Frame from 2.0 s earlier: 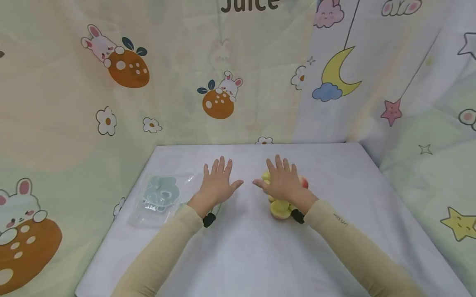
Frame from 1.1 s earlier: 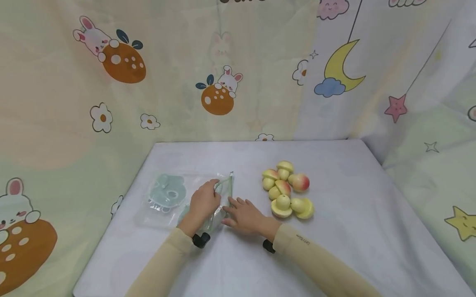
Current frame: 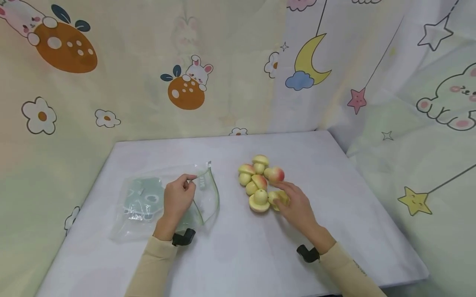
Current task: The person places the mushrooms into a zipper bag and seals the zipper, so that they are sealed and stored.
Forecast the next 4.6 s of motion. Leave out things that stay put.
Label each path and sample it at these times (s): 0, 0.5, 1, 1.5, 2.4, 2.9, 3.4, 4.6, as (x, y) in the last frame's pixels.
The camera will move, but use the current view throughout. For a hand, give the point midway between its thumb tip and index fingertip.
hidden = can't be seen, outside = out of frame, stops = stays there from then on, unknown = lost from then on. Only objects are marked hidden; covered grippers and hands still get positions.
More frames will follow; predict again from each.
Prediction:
yellow toy mushroom with red-tipped cap: (280, 199) (279, 199) (290, 193) (248, 184) (210, 197) (204, 196) (203, 196) (201, 195)
yellow toy mushroom with red-tipped cap: (260, 200) (260, 200) (260, 200) (260, 200) (260, 200) (260, 200) (260, 200) (263, 210)
right hand: (276, 195) (278, 201) (290, 194) (249, 187) (210, 197) (204, 197) (206, 198) (266, 212)

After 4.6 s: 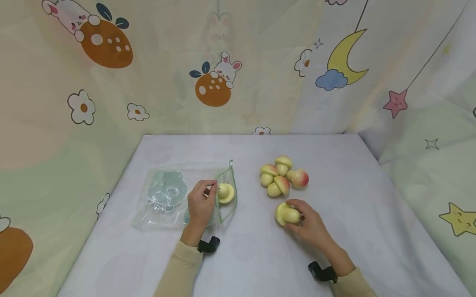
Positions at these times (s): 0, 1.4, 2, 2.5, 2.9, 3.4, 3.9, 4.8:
yellow toy mushroom with red-tipped cap: (288, 214) (240, 189) (230, 196) (225, 198) stops
yellow toy mushroom with red-tipped cap: (278, 186) (278, 186) (278, 186) (278, 186) (278, 186) (276, 186) (275, 189) (252, 191)
right hand: (288, 216) (242, 189) (230, 196) (225, 199) (235, 192) (274, 175) (278, 187) (256, 190)

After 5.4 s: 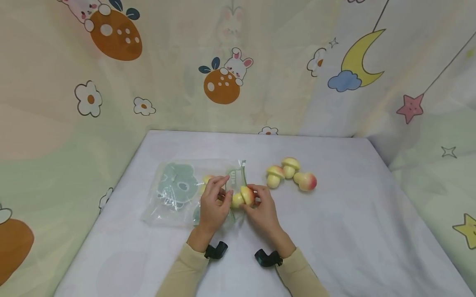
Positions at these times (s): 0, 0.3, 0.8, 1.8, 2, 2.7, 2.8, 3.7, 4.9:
yellow toy mushroom with red-tipped cap: (243, 197) (242, 199) (239, 201) (226, 203) stops
yellow toy mushroom with red-tipped cap: (275, 177) (275, 177) (275, 177) (275, 177) (273, 177) (267, 181) (268, 182) (249, 189) (237, 201)
right hand: (245, 197) (242, 200) (237, 202) (280, 172) (277, 173) (267, 182) (269, 183) (251, 190) (235, 203)

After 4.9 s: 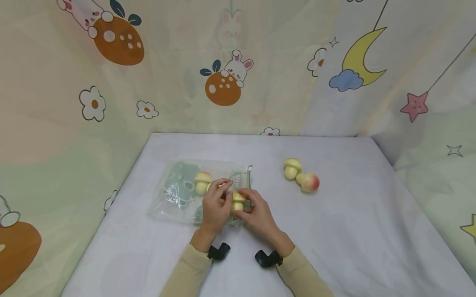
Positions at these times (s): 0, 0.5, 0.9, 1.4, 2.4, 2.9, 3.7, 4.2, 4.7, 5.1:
yellow toy mushroom with red-tipped cap: (238, 201) (189, 214) stops
yellow toy mushroom with red-tipped cap: (308, 181) (308, 181) (306, 181) (308, 181) (275, 185) (255, 193) (240, 200) (238, 201) stops
right hand: (237, 203) (271, 185) (306, 175) (311, 180) (279, 185) (259, 193) (240, 202) (238, 203) (272, 179) (297, 166)

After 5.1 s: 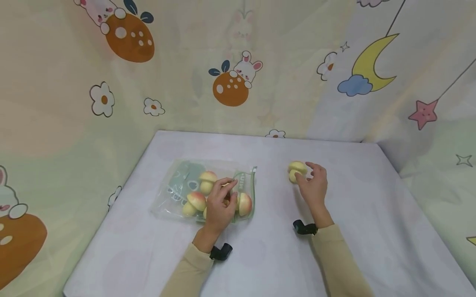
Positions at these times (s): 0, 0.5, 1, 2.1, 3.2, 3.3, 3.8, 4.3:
yellow toy mushroom with red-tipped cap: (297, 172) (295, 170) (297, 171) (253, 197) (241, 211) stops
left hand: (238, 188) (237, 189) (238, 188) (239, 189) (243, 189) (246, 191) (249, 183) (249, 171)
right hand: (303, 169) (299, 170) (301, 171) (255, 198) (263, 182) (265, 176) (257, 172) (250, 175)

